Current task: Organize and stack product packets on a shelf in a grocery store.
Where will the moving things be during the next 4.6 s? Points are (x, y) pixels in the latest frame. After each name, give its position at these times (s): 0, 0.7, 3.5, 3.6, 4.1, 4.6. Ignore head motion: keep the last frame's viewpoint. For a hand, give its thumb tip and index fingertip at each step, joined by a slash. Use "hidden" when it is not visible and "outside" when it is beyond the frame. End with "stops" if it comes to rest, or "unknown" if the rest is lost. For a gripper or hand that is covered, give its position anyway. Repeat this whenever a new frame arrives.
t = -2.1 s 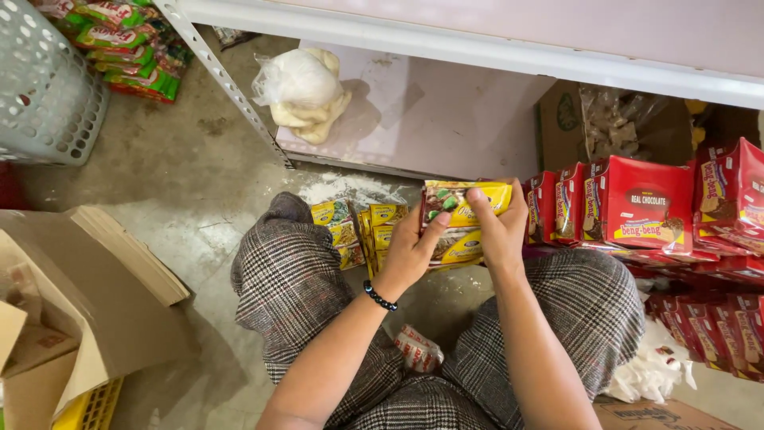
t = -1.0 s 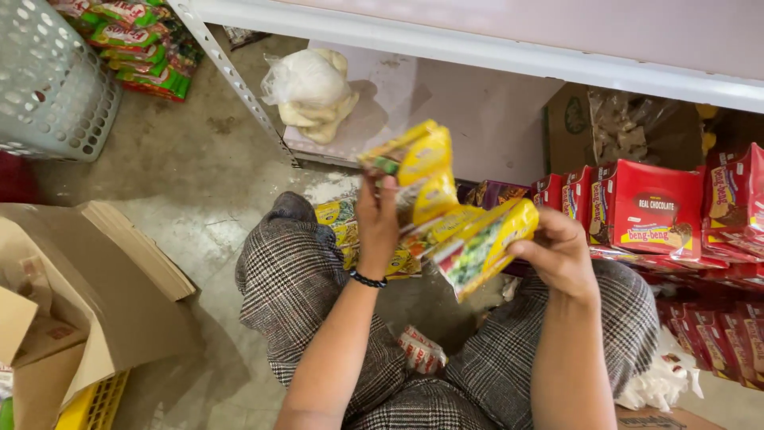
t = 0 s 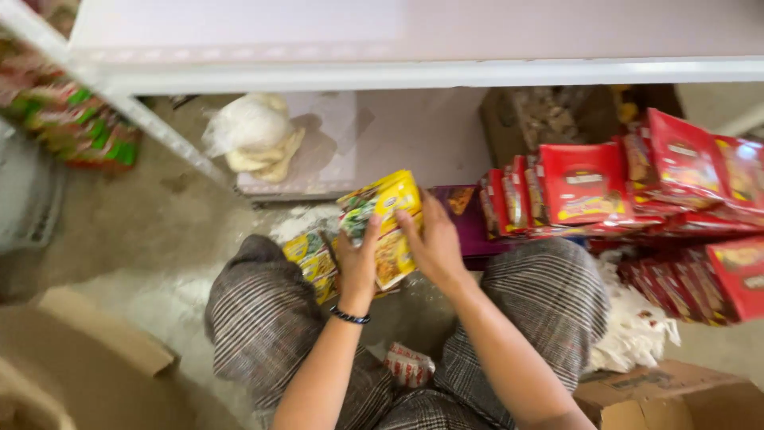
yellow oyster sauce sachet strip: (382, 227) (401, 224) outside outside hidden hidden
left hand: (373, 217)/(365, 212) (365, 215)/(389, 209) outside outside (430, 202)/(433, 191) (362, 280)/(357, 284)
right hand: (402, 213)/(421, 186) (439, 232)/(441, 217) unknown

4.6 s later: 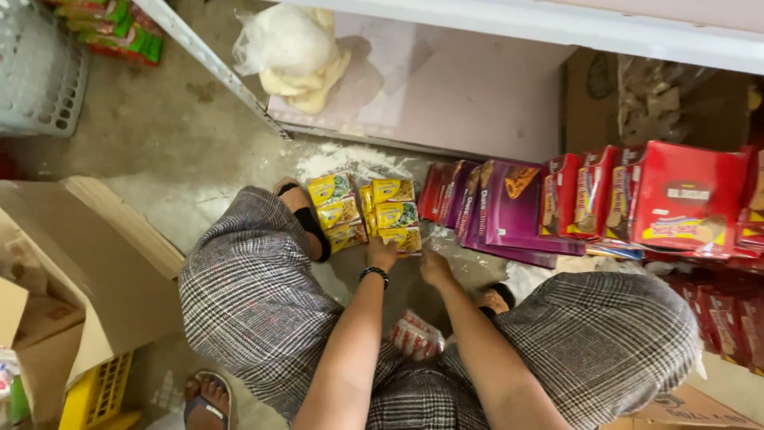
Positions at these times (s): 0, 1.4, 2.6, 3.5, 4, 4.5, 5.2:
yellow oyster sauce sachet strip: (395, 216) (440, 192) (512, 228) (442, 199) (371, 182) (363, 212) (471, 211)
left hand: (391, 237)/(385, 240) (410, 175)/(411, 184) (429, 222)/(465, 211) (405, 177)/(414, 156) (310, 159)/(321, 137) (246, 163)/(250, 139) (419, 190)/(431, 169)
right hand: (423, 258)/(420, 250) (507, 177)/(503, 173) (581, 218)/(557, 183) (477, 205)/(471, 203) (443, 268)/(443, 243) (502, 305)/(490, 286) (532, 248)/(524, 230)

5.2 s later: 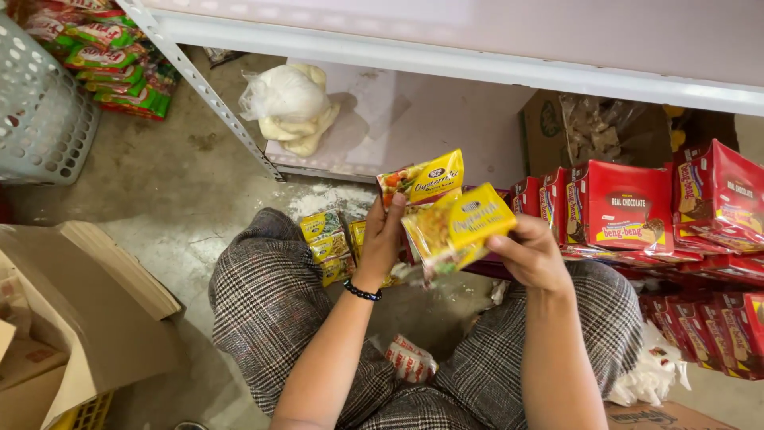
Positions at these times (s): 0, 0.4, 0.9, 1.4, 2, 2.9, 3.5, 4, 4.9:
yellow oyster sauce sachet strip: (444, 215) (441, 210) (436, 211) (448, 222) (452, 217) (387, 219) (454, 217) (457, 216) (417, 219)
left hand: (401, 200)/(410, 184) (392, 203)/(401, 190) (391, 202)/(411, 185) (433, 218)/(436, 201) (446, 218)/(440, 201) (311, 175)/(290, 159) (413, 198)/(414, 179) (402, 200)/(434, 193) (335, 192)/(348, 174)
right hand: (496, 241)/(487, 227) (471, 215)/(467, 194) (454, 208)/(471, 194) (462, 198)/(472, 192) (480, 191)/(475, 182) (491, 294)/(477, 274) (518, 216)/(516, 200) (493, 201)/(497, 179) (497, 257)/(492, 210)

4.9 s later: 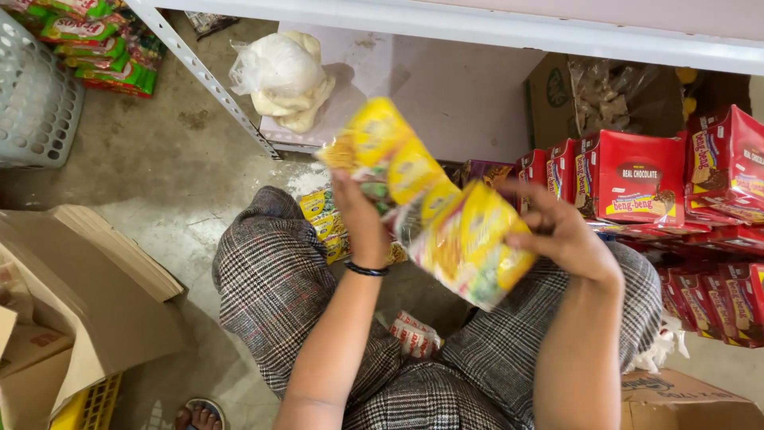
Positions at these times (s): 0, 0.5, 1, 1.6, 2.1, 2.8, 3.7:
yellow oyster sauce sachet strip: (424, 201) (382, 185) (403, 196) (440, 197) (475, 217) (460, 216) (607, 194)
left hand: (337, 174)/(350, 155) (320, 169)/(343, 150) (364, 161)/(328, 143) (398, 182)/(387, 154) (436, 201)/(426, 173) (440, 208)/(433, 187) (590, 168)/(574, 145)
right hand: (509, 238)/(502, 190) (441, 234)/(446, 215) (487, 260)/(476, 247) (498, 248)/(492, 229) (511, 188)/(535, 170) (482, 179)/(506, 158) (644, 222)/(675, 179)

